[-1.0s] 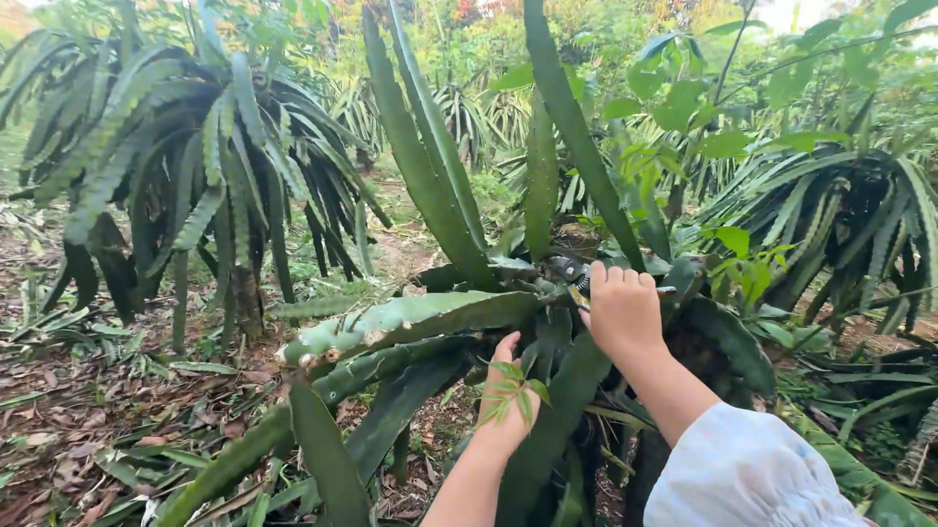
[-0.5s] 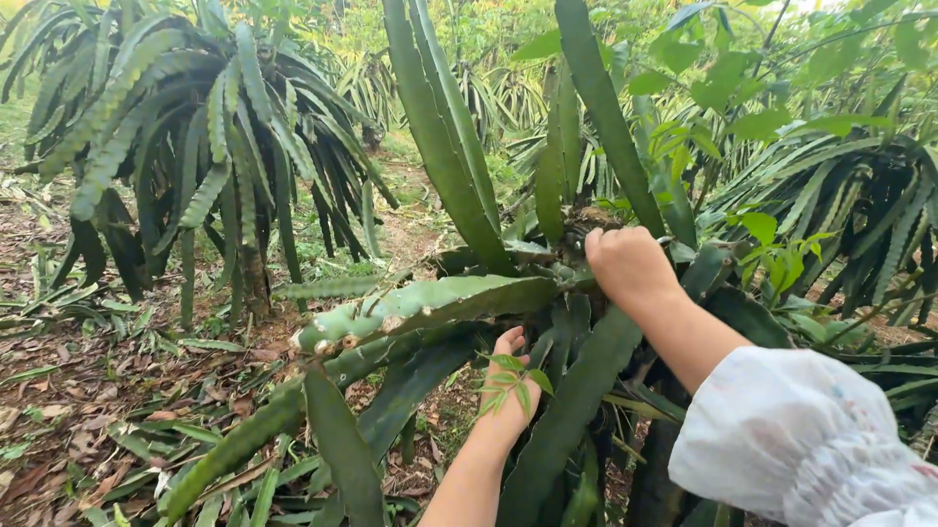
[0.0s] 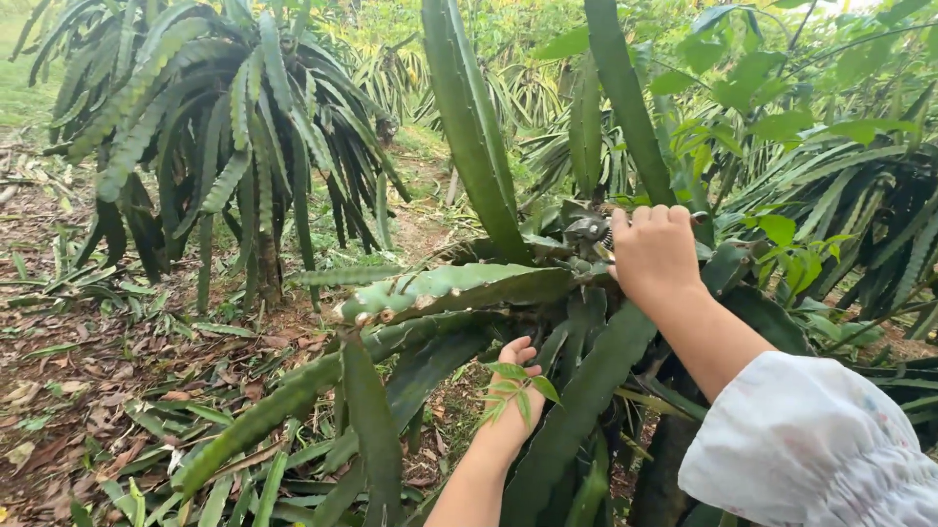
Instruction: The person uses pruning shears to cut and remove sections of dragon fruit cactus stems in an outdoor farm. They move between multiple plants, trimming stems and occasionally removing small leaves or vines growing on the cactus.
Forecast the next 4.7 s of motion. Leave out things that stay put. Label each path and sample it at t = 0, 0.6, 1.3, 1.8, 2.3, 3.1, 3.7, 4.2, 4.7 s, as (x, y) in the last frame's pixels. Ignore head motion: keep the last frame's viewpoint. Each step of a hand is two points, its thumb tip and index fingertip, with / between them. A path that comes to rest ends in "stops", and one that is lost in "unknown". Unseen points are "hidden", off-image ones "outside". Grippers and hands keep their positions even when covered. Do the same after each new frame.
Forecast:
metal pruning shears: (598, 234) (573, 246) (577, 254) (581, 248) (568, 247) (598, 217) (522, 359) (529, 332) (534, 327)
small leafy vine sprig: (514, 389) (517, 350) (507, 360) (512, 373) (508, 378) (507, 389) (510, 429) (535, 405) (497, 366)
left hand: (541, 382)/(528, 342) (535, 334)/(530, 313) (527, 343)/(515, 323) (530, 356)/(519, 332) (528, 358)/(519, 332) (531, 364)/(518, 343) (533, 373)/(506, 354) (547, 325)/(514, 328) (529, 329)/(505, 324)
right hand: (616, 265)/(629, 209) (608, 276)/(590, 225) (606, 275)/(585, 235) (619, 270)/(591, 220) (602, 269)/(578, 229) (592, 255)/(617, 225) (534, 342)/(519, 379) (551, 313)/(508, 321) (539, 313)/(511, 321)

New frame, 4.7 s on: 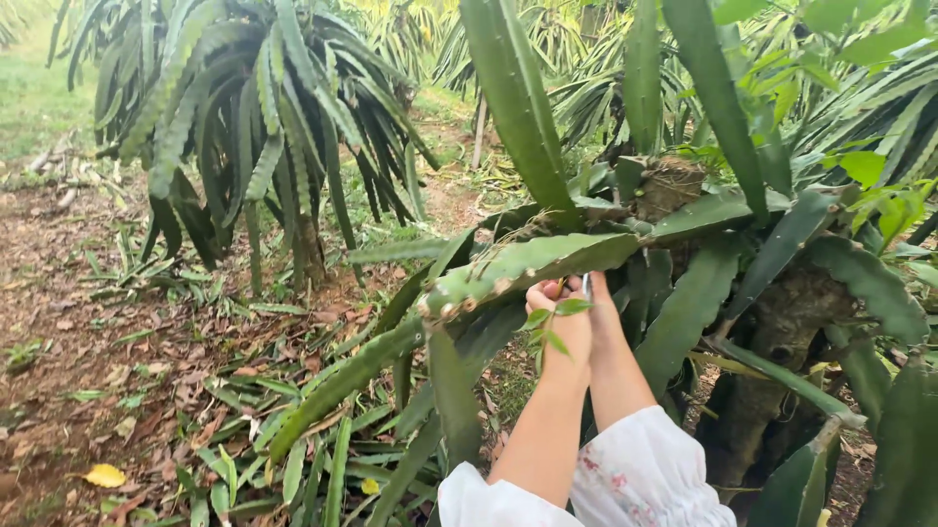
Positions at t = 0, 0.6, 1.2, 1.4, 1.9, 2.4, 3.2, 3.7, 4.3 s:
metal pruning shears: (585, 284) (554, 293) (646, 452) (710, 499) outside outside hidden hidden hidden
small leafy vine sprig: (550, 324) (526, 363) (565, 429) (609, 512) outside outside hidden hidden hidden
long green cactus stem: (513, 100) (322, 315) hidden hidden hidden hidden hidden hidden hidden
left hand: (579, 286)/(555, 283) (550, 330)/(519, 309) (595, 386)/(607, 366) (664, 471)/(680, 441) outside unknown
right hand: (588, 270)/(561, 280) (548, 295)/(545, 310) (635, 447)/(622, 431) (692, 504)/(676, 466) outside outside unknown

